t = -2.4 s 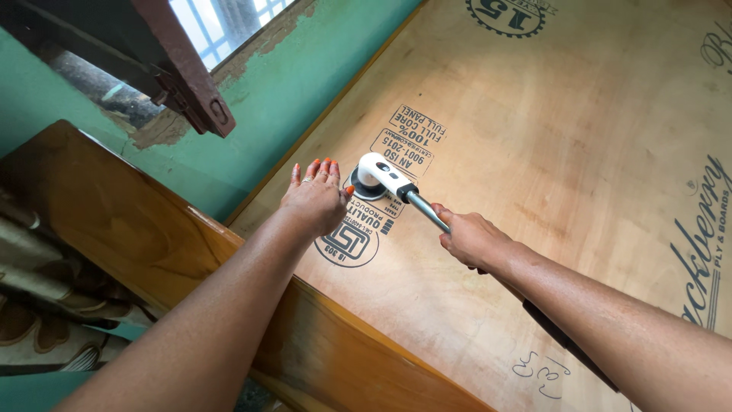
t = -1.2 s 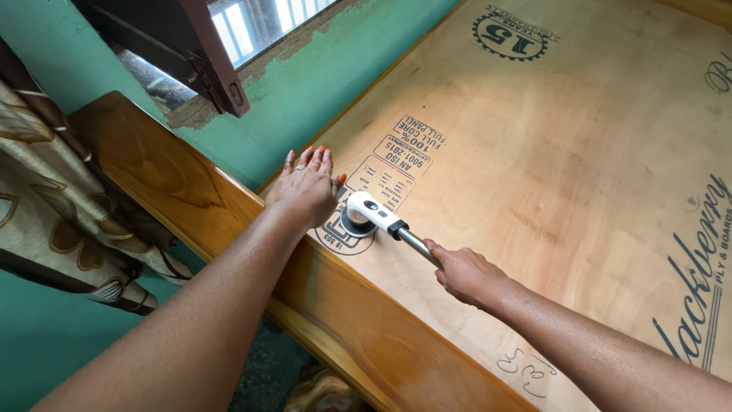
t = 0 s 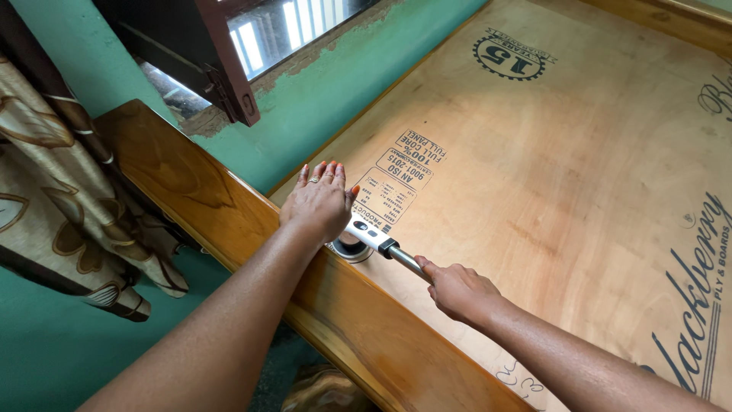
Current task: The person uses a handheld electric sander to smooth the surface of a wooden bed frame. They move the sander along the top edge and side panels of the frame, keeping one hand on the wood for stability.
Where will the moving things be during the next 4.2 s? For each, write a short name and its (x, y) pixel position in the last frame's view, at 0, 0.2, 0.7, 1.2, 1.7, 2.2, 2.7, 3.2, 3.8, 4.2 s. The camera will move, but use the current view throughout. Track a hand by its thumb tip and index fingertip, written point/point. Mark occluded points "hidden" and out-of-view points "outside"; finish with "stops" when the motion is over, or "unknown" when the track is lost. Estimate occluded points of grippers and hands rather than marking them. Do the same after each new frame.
white electric sander with long metal handle: (404, 259) (404, 259) (425, 251) (428, 249) (425, 235) (439, 233) (464, 235) (437, 213) (444, 205) (428, 184)
left hand: (353, 188)/(338, 164) (353, 190)/(340, 164) (357, 191)/(343, 167) (355, 199)/(342, 174) (356, 209)/(345, 186) (365, 215)/(354, 187) (361, 209)/(350, 183) (377, 205)/(375, 178) (419, 239)/(433, 184) (423, 255)/(443, 234)
right hand: (435, 288)/(416, 257) (438, 283)/(417, 254) (456, 280)/(441, 252) (462, 279)/(443, 251) (454, 261)/(439, 236) (463, 258)/(453, 237) (486, 256)/(476, 237) (449, 238)/(451, 219) (436, 217)/(453, 208) (435, 209)/(441, 220)

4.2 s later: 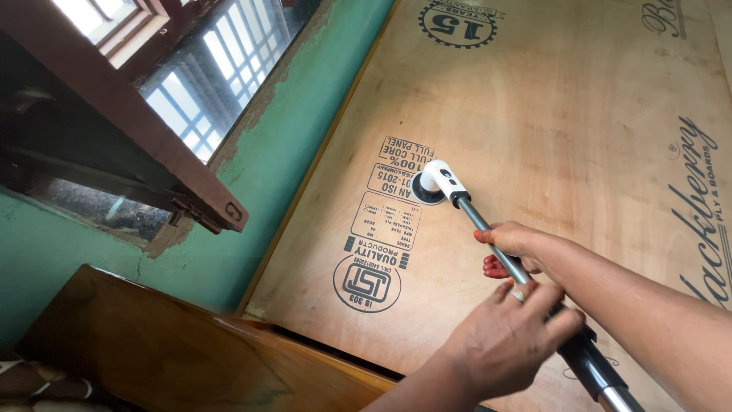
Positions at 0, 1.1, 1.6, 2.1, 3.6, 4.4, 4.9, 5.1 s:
white electric sander with long metal handle: (478, 221) (509, 230) (500, 192) (460, 175) (465, 183) (443, 132) (414, 138) (411, 123)
left hand: (550, 341)/(572, 313) (491, 282)/(486, 255) (415, 242)/(403, 207) (424, 248)/(407, 209) (453, 257)/(461, 224) (375, 231)/(364, 198) stops
right hand: (476, 234)/(481, 241) (525, 259)/(523, 259) (511, 208)/(515, 214) (467, 187)/(474, 199) (492, 204)/(491, 217) (471, 142)/(471, 157) (439, 148)/(443, 164) (435, 129)/(439, 147)

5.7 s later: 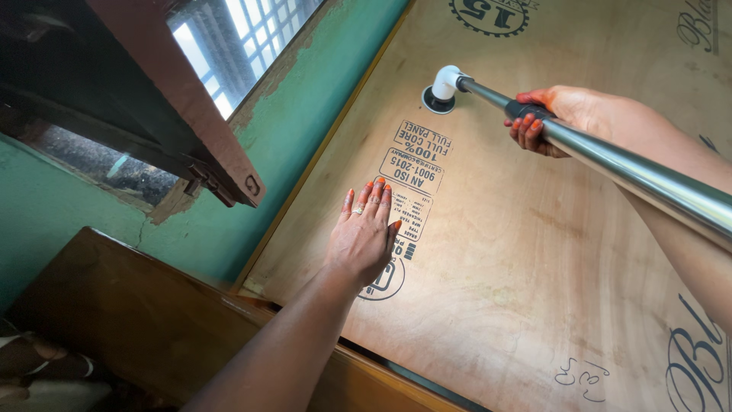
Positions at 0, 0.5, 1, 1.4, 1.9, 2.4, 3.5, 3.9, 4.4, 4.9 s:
white electric sander with long metal handle: (489, 96) (535, 112) (560, 141) (579, 169) (576, 183) (546, 177) (491, 171) (484, 176) (513, 184) (550, 191)
left hand: (397, 222)/(385, 186) (401, 221)/(388, 185) (403, 223)/(391, 186) (403, 226)/(393, 187) (407, 229)/(400, 191) (407, 231)/(401, 193) (403, 230)/(395, 192) stops
right hand: (519, 101)/(515, 124) (565, 121)/(557, 142) (588, 157)/(583, 175) (607, 189)/(599, 207) (600, 205)/(590, 221) (564, 197)/(557, 215) (500, 193)/(495, 219) (494, 202)/(490, 229) (525, 209)/(512, 232) (563, 218)/(545, 238)

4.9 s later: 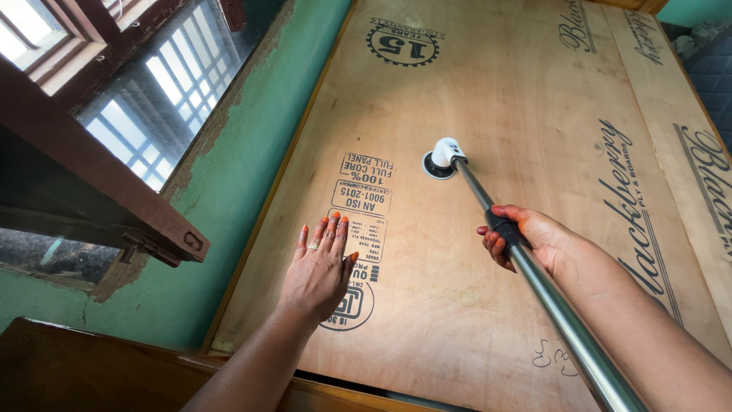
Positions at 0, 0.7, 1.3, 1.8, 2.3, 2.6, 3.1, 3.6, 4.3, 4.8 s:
white electric sander with long metal handle: (477, 188) (508, 198) (499, 215) (513, 225) (525, 233) (519, 238) (497, 218) (470, 212) (461, 215) (467, 214)
right hand: (494, 209)/(484, 230) (533, 217)/(521, 239) (527, 240)/(514, 263) (541, 252)/(529, 273) (555, 262)/(539, 284) (547, 266)/(533, 288) (527, 243)/(515, 264) (505, 234)/(511, 253) (495, 240)/(500, 260) (500, 236)/(504, 251)

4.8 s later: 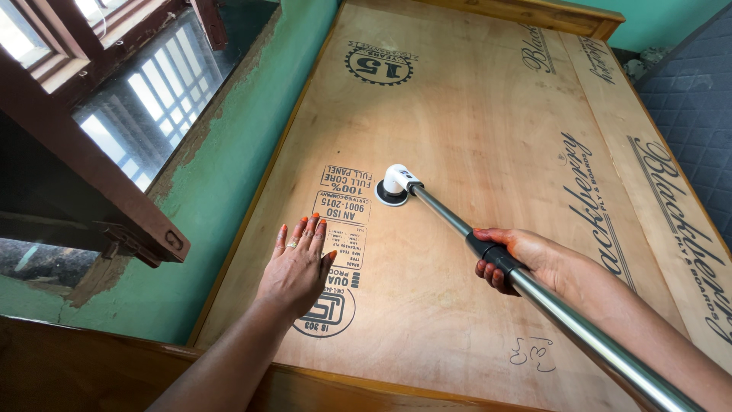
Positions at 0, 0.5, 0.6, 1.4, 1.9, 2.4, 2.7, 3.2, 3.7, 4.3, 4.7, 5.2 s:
white electric sander with long metal handle: (445, 213) (445, 220) (442, 220) (432, 201) (417, 216) (442, 226) (467, 230) (506, 259) (499, 293) (521, 280) (550, 286) (598, 300)
left hand: (332, 251)/(319, 219) (333, 251)/(320, 218) (333, 250)/(320, 217) (337, 248)/(323, 216) (336, 247)/(322, 214) (336, 248)/(322, 215) (345, 243)/(328, 212) (413, 257)/(380, 224) (422, 289)/(380, 259) (431, 286)/(389, 254) (437, 304)/(394, 274) (492, 329)/(441, 305)
right hand: (476, 232)/(481, 246) (485, 241)/(489, 258) (478, 243)/(481, 256) (477, 210)/(469, 226) (468, 227)/(454, 231) (495, 241)/(484, 252) (536, 249)/(515, 248) (570, 265)/(545, 265) (562, 293)/(532, 288) (586, 282)/(556, 276) (620, 288)/(584, 278) (664, 300)/(616, 286)

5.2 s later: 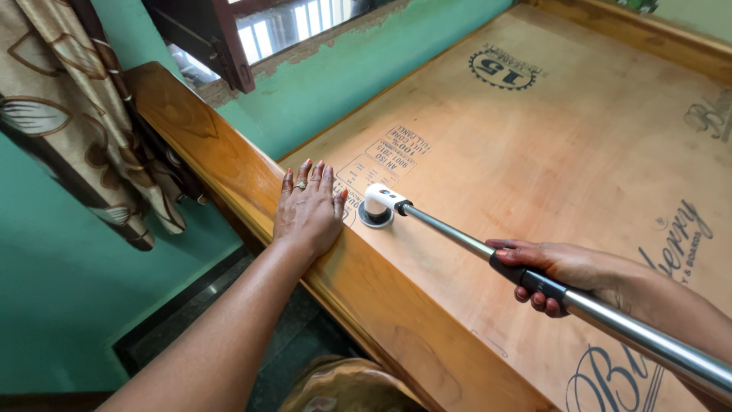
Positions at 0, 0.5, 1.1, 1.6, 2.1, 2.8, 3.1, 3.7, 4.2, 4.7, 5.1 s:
white electric sander with long metal handle: (450, 232) (459, 253) (507, 220) (515, 84) outside outside (460, 8) (490, 35) (449, 83) (452, 87) (416, 80)
left hand: (343, 192)/(327, 164) (361, 208)/(341, 177) (460, 235)/(457, 171) (556, 90)/(592, 53) outside outside (522, 9)/outside (599, 59)/(601, 46) (241, 176)/(194, 132) (232, 201)/(187, 166) (230, 206)/(184, 171)
right hand: (496, 249)/(487, 244) (511, 273)/(498, 264) (603, 227)/(564, 220) outside/(707, 39) outside outside outside/(559, 9) (429, 67)/(449, 61) (433, 113)/(429, 84) (436, 123)/(442, 102) (396, 107)/(412, 89)

